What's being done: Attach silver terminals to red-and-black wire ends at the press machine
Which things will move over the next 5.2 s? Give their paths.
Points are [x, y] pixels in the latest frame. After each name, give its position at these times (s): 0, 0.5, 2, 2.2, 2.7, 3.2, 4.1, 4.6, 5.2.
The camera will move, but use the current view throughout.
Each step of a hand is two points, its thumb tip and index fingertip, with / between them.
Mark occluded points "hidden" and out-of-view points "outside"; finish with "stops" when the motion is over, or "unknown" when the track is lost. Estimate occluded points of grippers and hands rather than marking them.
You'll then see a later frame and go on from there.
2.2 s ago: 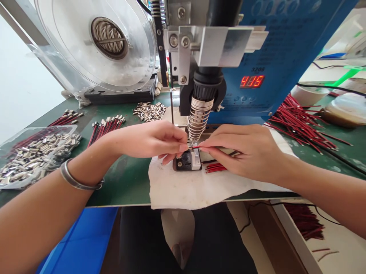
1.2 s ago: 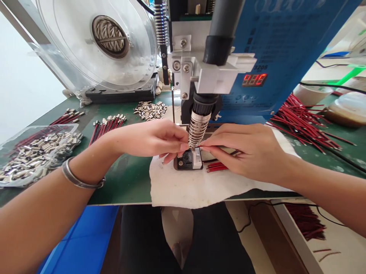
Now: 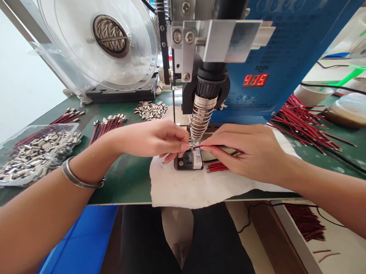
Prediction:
left hand: [189, 154]/[172, 159] [185, 158]/[177, 164] [185, 149]/[155, 159] [181, 143]/[152, 141] [183, 151]/[157, 135] [184, 150]/[156, 136] [185, 150]/[156, 135] [184, 151]/[156, 135] [181, 141]/[156, 136]

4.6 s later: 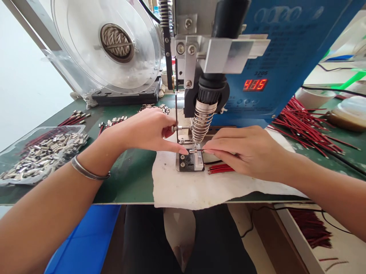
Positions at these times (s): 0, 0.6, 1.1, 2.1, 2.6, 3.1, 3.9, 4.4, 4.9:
red-and-black wire: [220, 151] [220, 151] [220, 151] [220, 151] [226, 157] [261, 178] [111, 148] [96, 149] hidden
silver terminal: [192, 151] [193, 151] [193, 151] [193, 151] [193, 160] [242, 144] [109, 107] hidden hidden
left hand: [185, 153]/[159, 137] [183, 143]/[159, 137] [180, 140]/[159, 138] [180, 139]/[161, 138] [181, 137]/[160, 137] [226, 195]/[222, 177] [110, 145]/[113, 162] [106, 135]/[82, 152] [70, 150]/[59, 159]
right hand: [209, 148]/[204, 154] [210, 149]/[202, 155] [208, 148]/[203, 155] [208, 148]/[205, 156] [212, 154]/[210, 165] [243, 171]/[270, 192] [256, 180]/[257, 185] [215, 153]/[215, 157] [213, 157]/[210, 163]

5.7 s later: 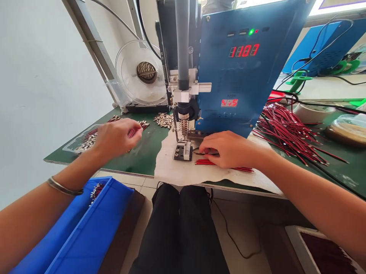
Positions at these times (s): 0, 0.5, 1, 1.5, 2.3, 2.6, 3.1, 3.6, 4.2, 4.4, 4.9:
red-and-black wire: hidden [211, 155] [212, 152] [209, 142] [205, 144] stops
silver terminal: hidden hidden hidden [176, 150] [184, 143] stops
left hand: [138, 129]/[137, 129] [163, 154]/[163, 161] [167, 153]/[165, 159] [173, 151]/[173, 154] [180, 147]/[176, 149] [181, 146]/[172, 149] [181, 147]/[175, 148] stops
right hand: [206, 153]/[202, 157] [207, 157]/[206, 158] [205, 155]/[210, 162] [199, 144]/[202, 149] [196, 142]/[194, 149] [195, 143]/[195, 152] [195, 144]/[195, 152] [194, 143]/[198, 151] stops

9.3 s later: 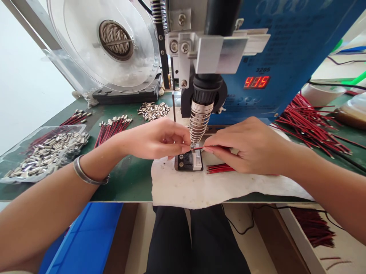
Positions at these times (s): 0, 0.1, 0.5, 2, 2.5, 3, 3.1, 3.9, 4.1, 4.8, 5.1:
left hand: [187, 154]/[180, 157] [188, 154]/[182, 157] [187, 154]/[183, 158] [186, 153]/[182, 158] [185, 152]/[184, 158] [186, 152]/[183, 158] [186, 152]/[183, 158] [185, 154]/[182, 158] [187, 156]/[179, 161] [189, 154]/[179, 163] [189, 154]/[169, 164]

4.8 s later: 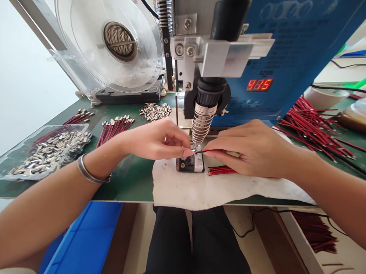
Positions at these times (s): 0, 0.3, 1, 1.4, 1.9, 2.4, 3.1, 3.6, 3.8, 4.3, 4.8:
left hand: [191, 155]/[180, 164] [191, 155]/[170, 165] [189, 143]/[158, 136] [189, 154]/[160, 139] [189, 155]/[161, 139] [187, 151]/[162, 140] [181, 141]/[158, 135] [180, 141]/[160, 138] stops

